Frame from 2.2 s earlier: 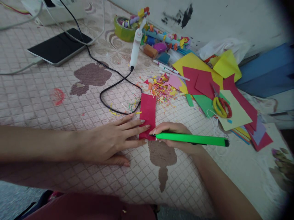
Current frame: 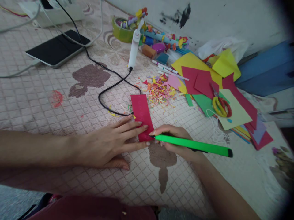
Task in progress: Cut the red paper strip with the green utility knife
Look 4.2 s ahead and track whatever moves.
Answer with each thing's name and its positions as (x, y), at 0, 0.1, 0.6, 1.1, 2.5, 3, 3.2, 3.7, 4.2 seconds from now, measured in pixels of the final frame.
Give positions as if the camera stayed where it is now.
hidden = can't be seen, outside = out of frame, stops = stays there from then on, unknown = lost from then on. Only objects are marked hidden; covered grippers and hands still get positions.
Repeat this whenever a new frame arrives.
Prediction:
red paper strip: (142, 117) (143, 117) (142, 117) (140, 118) (136, 118) (132, 119) stops

